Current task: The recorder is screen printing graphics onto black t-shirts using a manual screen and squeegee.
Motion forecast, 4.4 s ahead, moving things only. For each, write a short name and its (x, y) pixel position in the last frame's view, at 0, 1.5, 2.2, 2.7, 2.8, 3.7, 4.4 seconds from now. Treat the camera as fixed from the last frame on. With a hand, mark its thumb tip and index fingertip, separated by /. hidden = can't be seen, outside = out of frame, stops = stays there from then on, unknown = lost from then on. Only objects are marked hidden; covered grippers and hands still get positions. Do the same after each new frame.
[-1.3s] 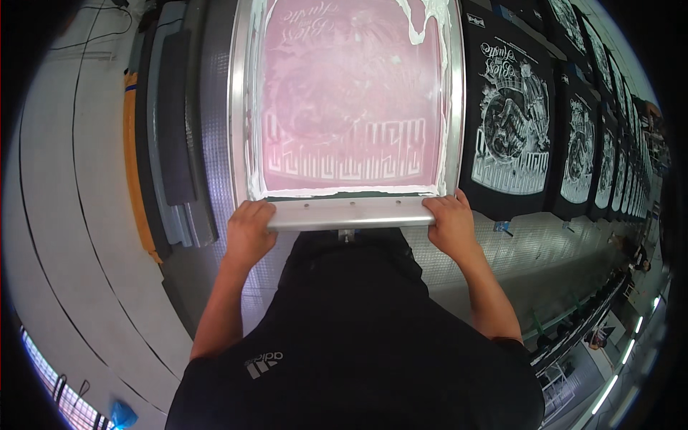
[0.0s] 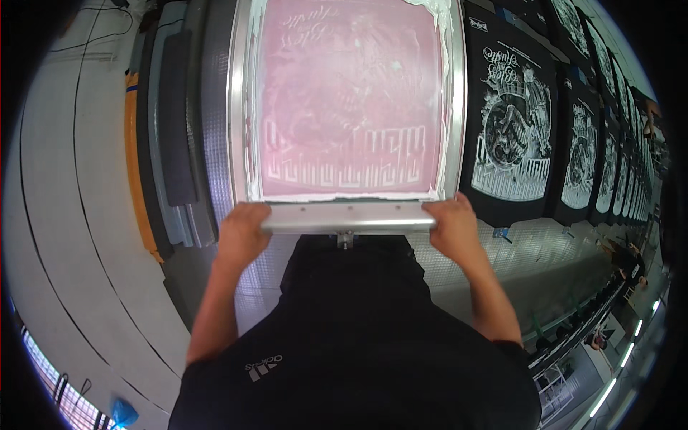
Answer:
aluminum printing screen with pink mesh: (348, 95) (343, 93) (347, 94) (346, 94) (353, 95) (502, 124) (498, 125)
metal-handled squeegee: (348, 217) outside (347, 174) (348, 207) (349, 195) (498, 196) (504, 179)
left hand: (265, 226)/(267, 213) (343, 254)/(338, 255) (354, 237)/(343, 247) (335, 251)/(318, 252) (267, 234)/(267, 234) (406, 177)/(400, 167) (423, 166)/(414, 159)
right hand: (437, 223)/(426, 205) outside (398, 180)/(382, 168) (415, 217)/(420, 198) (431, 208)/(441, 190) (549, 216)/(551, 204) (550, 194)/(550, 185)

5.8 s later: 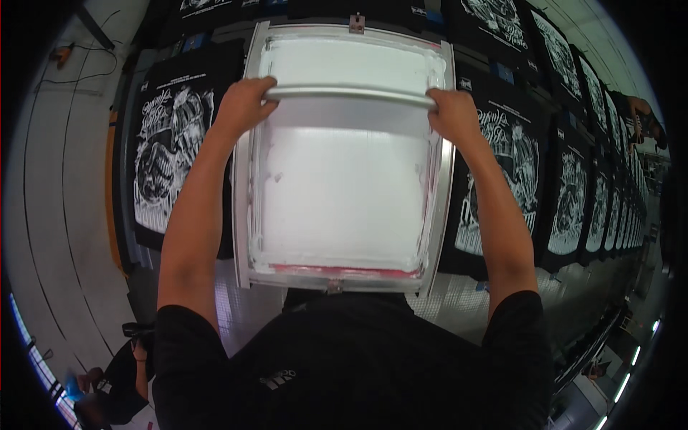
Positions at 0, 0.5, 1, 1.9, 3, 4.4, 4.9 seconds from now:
metal-handled squeegee: (350, 98) (340, 176) (345, 234) (344, 280) (345, 266) (346, 272) (348, 216)
left hand: (273, 103)/(275, 87) (260, 183)/(260, 167) (245, 249)/(241, 232) (271, 289)/(277, 276) (266, 272)/(270, 258) (272, 274)/(274, 262) (273, 225)/(278, 209)
right hand: (439, 113)/(432, 101) (428, 184)/(421, 170) (428, 243)/(425, 235) (416, 289)/(410, 276) (424, 275)/(417, 261) (425, 281)/(416, 267) (423, 237)/(418, 218)

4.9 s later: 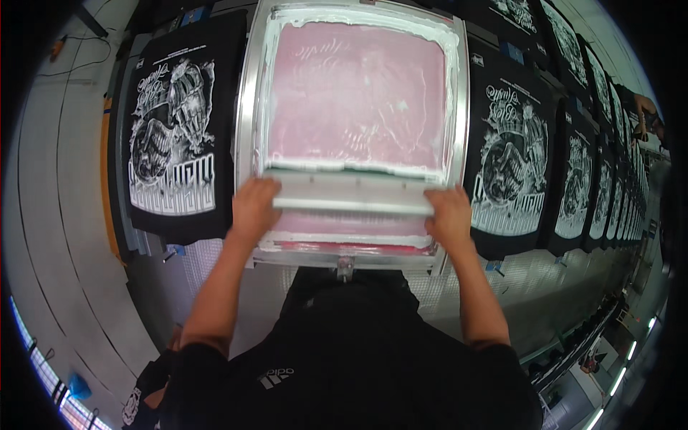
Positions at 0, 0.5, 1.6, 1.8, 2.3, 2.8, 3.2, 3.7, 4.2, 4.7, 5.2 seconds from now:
aluminum printing screen with pink mesh: (353, 127) (353, 127) (351, 124) (359, 122) (346, 120) (367, 133) (490, 152) (498, 153) stops
metal-handled squeegee: (353, 192) (367, 11) (347, 132) (352, 244) (353, 239) (371, 221) (491, 236) (503, 220) (500, 215) (514, 254) (540, 153)
left hand: (272, 204)/(277, 186) (297, 17)/(290, 3) (353, 275)/(345, 282) (356, 271)/(344, 272) (336, 275)/(320, 281) (231, 210)/(242, 215) (394, 219)/(387, 213) (424, 210)/(409, 204) (429, 209)/(413, 201) (489, 246)/(489, 227) (500, 177)/(503, 159)
right hand: (433, 215)/(428, 195) (445, 33)/(434, 20) (407, 148)/(389, 130) (394, 253)/(383, 242) (430, 253)/(431, 240) (448, 235)/(449, 221) (541, 254)/(544, 245) (549, 234)/(549, 224) (546, 233)/(548, 223) (542, 257)/(542, 249) (569, 152)/(566, 140)

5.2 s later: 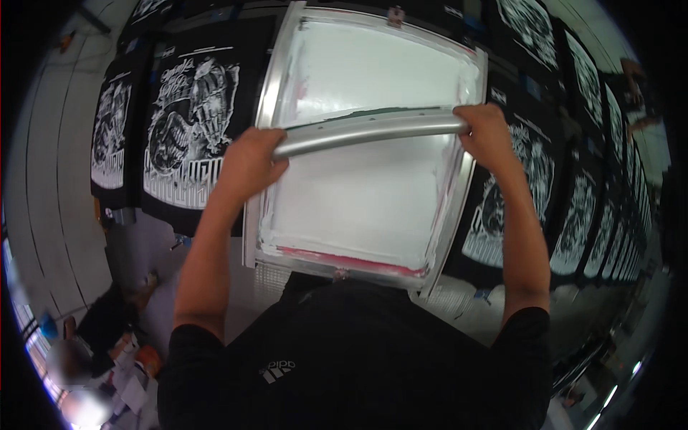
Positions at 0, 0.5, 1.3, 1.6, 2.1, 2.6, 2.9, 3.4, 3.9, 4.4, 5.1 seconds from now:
metal-handled squeegee: (372, 128) (305, 147) (389, 56) (401, 40) (397, 81) (441, 185) (410, 153) (381, 78) (349, 254) (341, 275) (394, 44)
left hand: (280, 162)/(282, 139) (317, 239)/(301, 224) (301, 51)/(310, 38) (315, 30)/(324, 19) (313, 43)/(329, 36) (445, 108)/(463, 114) (384, 66)/(398, 69) (303, 79)/(307, 67) (268, 245)/(269, 232) (268, 270)/(274, 260) (330, 40)/(322, 26)
right hand: (466, 131)/(459, 114) (343, 72)/(324, 71) (466, 85)/(461, 69) (478, 71)/(473, 61) (464, 135)/(460, 125) (403, 262)/(421, 260) (406, 239)/(420, 233) (450, 108)/(448, 94) (434, 270)/(433, 258) (414, 294)/(410, 279) (469, 75)/(462, 60)

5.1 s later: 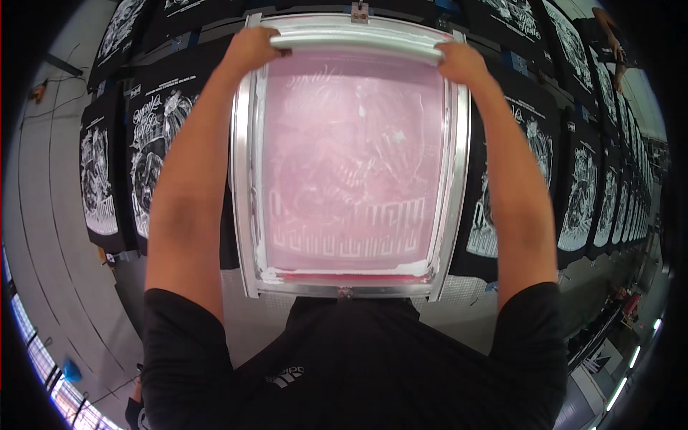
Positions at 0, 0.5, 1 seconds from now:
metal-handled squeegee: (357, 44) (349, 286) (350, 213)
left hand: (290, 54)/(278, 40) (273, 290)/(274, 280) (268, 227)/(272, 212)
right hand: (443, 62)/(433, 47) (430, 288)/(422, 275) (434, 228)/(427, 208)

